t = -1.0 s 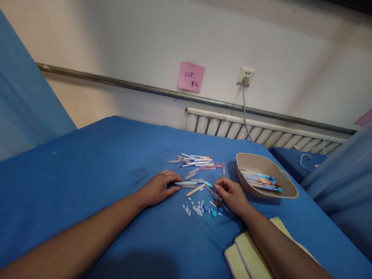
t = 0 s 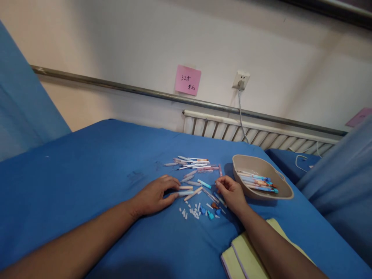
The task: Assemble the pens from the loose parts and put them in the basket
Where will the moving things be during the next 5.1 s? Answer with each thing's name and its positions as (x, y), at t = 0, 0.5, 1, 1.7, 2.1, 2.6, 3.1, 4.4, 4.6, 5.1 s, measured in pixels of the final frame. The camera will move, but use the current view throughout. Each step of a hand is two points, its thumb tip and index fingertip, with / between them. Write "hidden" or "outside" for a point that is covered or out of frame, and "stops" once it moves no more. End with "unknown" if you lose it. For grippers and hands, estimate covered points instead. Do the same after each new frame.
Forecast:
white pen refill: hidden hidden (183, 170) (209, 177) (208, 179) (204, 180) (199, 185) (196, 191) (195, 194) (194, 195)
left hand: (179, 195)/(183, 193) (174, 183)/(177, 185) (165, 172)/(166, 171) (171, 173)/(171, 173) (173, 174)/(174, 175) (173, 172)/(173, 173) (184, 179)/(181, 177) (189, 188)/(185, 187) (191, 191)/(187, 190) (192, 189)/(189, 186)
right hand: (216, 182)/(217, 185) (206, 172)/(201, 170) (185, 174)/(185, 171) (210, 185)/(203, 184) (211, 184)/(209, 186) (207, 183)/(205, 186) (203, 189)/(200, 190) (200, 194)/(196, 193) (200, 196)/(195, 196) (199, 200)/(189, 191)

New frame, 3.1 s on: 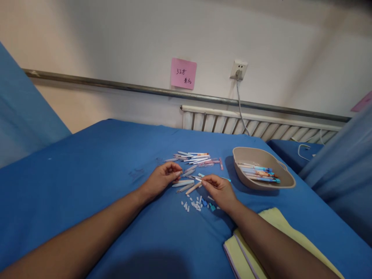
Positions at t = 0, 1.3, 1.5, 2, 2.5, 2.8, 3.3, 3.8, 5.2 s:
white pen refill: (199, 179) (196, 185) (195, 187) (194, 188) (198, 187) (202, 179) stops
pale blue pen barrel: (184, 182) (184, 182) (184, 182) (184, 182) (184, 182) (184, 182) (184, 182) (184, 182) (173, 169)
left hand: (183, 174)/(181, 171) (189, 182)/(185, 181) (191, 185)/(187, 184) (192, 183)/(189, 180) (186, 172)/(187, 177) (183, 171)/(183, 176) (181, 173)/(181, 176) (181, 175)/(183, 175) (177, 165)/(176, 165)
right hand: (203, 183)/(200, 183) (200, 187)/(197, 187) (200, 189)/(195, 189) (199, 193)/(189, 185) (199, 192)/(192, 186) (203, 182)/(199, 177) (206, 179)/(202, 175) (206, 179)/(202, 175) (205, 181)/(199, 177)

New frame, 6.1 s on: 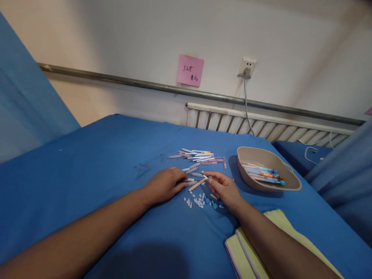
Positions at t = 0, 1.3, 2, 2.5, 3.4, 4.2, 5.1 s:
white pen refill: (206, 177) (207, 175) (206, 177) (206, 178) (202, 183) (212, 195) (193, 166)
grey pen barrel: (189, 184) (195, 177) (192, 169) (192, 170) (192, 177) (204, 196) (185, 178)
left hand: (188, 184)/(188, 183) (191, 178)/(191, 179) (188, 168)/(185, 172) (187, 169)/(185, 173) (189, 174)/(186, 177) (205, 198)/(207, 201) (191, 171)/(194, 173)
right hand: (207, 178)/(202, 175) (209, 177)/(204, 174) (209, 179)/(203, 174) (208, 180)/(202, 175) (206, 183)/(201, 183) (211, 178)/(199, 180) (220, 172)/(219, 176)

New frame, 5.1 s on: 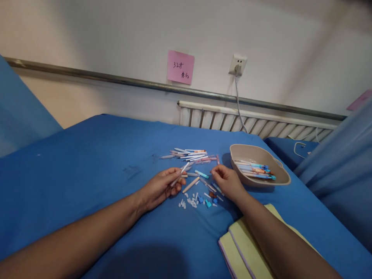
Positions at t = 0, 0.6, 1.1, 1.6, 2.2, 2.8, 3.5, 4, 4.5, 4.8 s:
white pen refill: (185, 167) (183, 164) (186, 167) (190, 173) (191, 179) hidden hidden hidden hidden hidden
grey pen barrel: (176, 180) (175, 180) (176, 181) (182, 179) (183, 182) (183, 191) (182, 190) (182, 187) (183, 185) (188, 183)
translucent grey pen cap: (210, 188) (210, 188) (203, 182) (201, 175) (201, 178) (196, 189) (194, 188) (195, 186) (196, 186) (198, 183)
left hand: (183, 172)/(186, 174) (182, 171)/(184, 173) (184, 173)/(185, 176) (188, 178)/(186, 180) (188, 183)/(187, 186) (191, 193)/(193, 193) (190, 194)/(192, 188) (183, 172)/(189, 180) (184, 173)/(184, 182) (188, 181)/(186, 183)
right hand: (212, 171)/(212, 175) (218, 185)/(218, 184) (209, 186)/(207, 182) (207, 181)/(205, 178) (208, 182)/(202, 180) (201, 191)/(194, 191) (202, 189)/(196, 190) (203, 185)/(199, 187) (202, 186)/(199, 187) (203, 184)/(200, 184)

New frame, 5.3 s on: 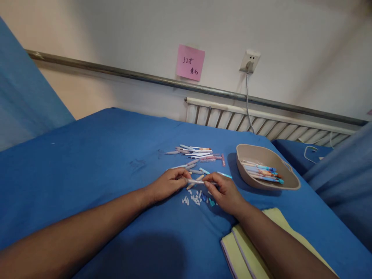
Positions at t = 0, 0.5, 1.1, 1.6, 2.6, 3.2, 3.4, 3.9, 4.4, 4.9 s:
grey pen barrel: (192, 181) (191, 183) (189, 184) (190, 184) (194, 185) (194, 185) (192, 185) (193, 184) (194, 185) (194, 191)
translucent grey pen cap: (201, 182) (203, 184) (202, 186) (202, 186) (201, 186) (205, 187) (199, 186) (202, 185) (207, 184) (201, 191)
left hand: (190, 181)/(191, 183) (190, 185)/(192, 188) (186, 187)/(189, 189) (190, 187)/(189, 191) (194, 186)/(196, 189) (193, 187)/(194, 190) (194, 189)/(195, 189) (193, 186)/(193, 188) (196, 186)/(197, 189) (196, 194)/(195, 197)

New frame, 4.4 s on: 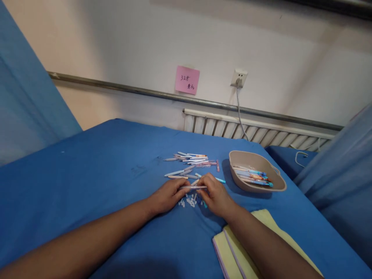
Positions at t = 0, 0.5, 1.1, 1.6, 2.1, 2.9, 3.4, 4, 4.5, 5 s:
grey pen barrel: (189, 188) (189, 193) (191, 192) (238, 158) (240, 163) hidden hidden hidden hidden hidden
translucent grey pen cap: (201, 187) (195, 193) (195, 193) (249, 165) hidden hidden hidden hidden hidden hidden
pale blue pen barrel: (174, 173) (174, 173) (174, 173) (174, 173) (174, 173) (174, 173) (174, 173) (180, 183) (179, 185) (180, 186)
peach pen barrel: (195, 183) (195, 183) (195, 183) (195, 183) (195, 183) (195, 183) (195, 183) (191, 191) (193, 191) (193, 189)
peach pen barrel: (178, 177) (178, 177) (178, 177) (178, 177) (178, 177) (178, 177) (178, 180) (179, 186) (178, 189) (176, 191)
left hand: (191, 188)/(192, 191) (191, 195)/(190, 199) (190, 193)/(189, 196) (181, 180)/(183, 173) (181, 181)/(184, 180) (170, 169)/(172, 166) (177, 187)/(181, 185) (178, 182)/(183, 182) (178, 183)/(182, 185) (178, 182)/(181, 182)
right hand: (199, 191)/(197, 188) (196, 189)/(195, 191) (194, 193)/(196, 196) (244, 164)/(242, 164) (242, 165)/(239, 161) (206, 177)/(205, 177) (203, 182)/(200, 183) (198, 192)/(190, 186) (198, 193)/(197, 191) (197, 191)/(198, 190)

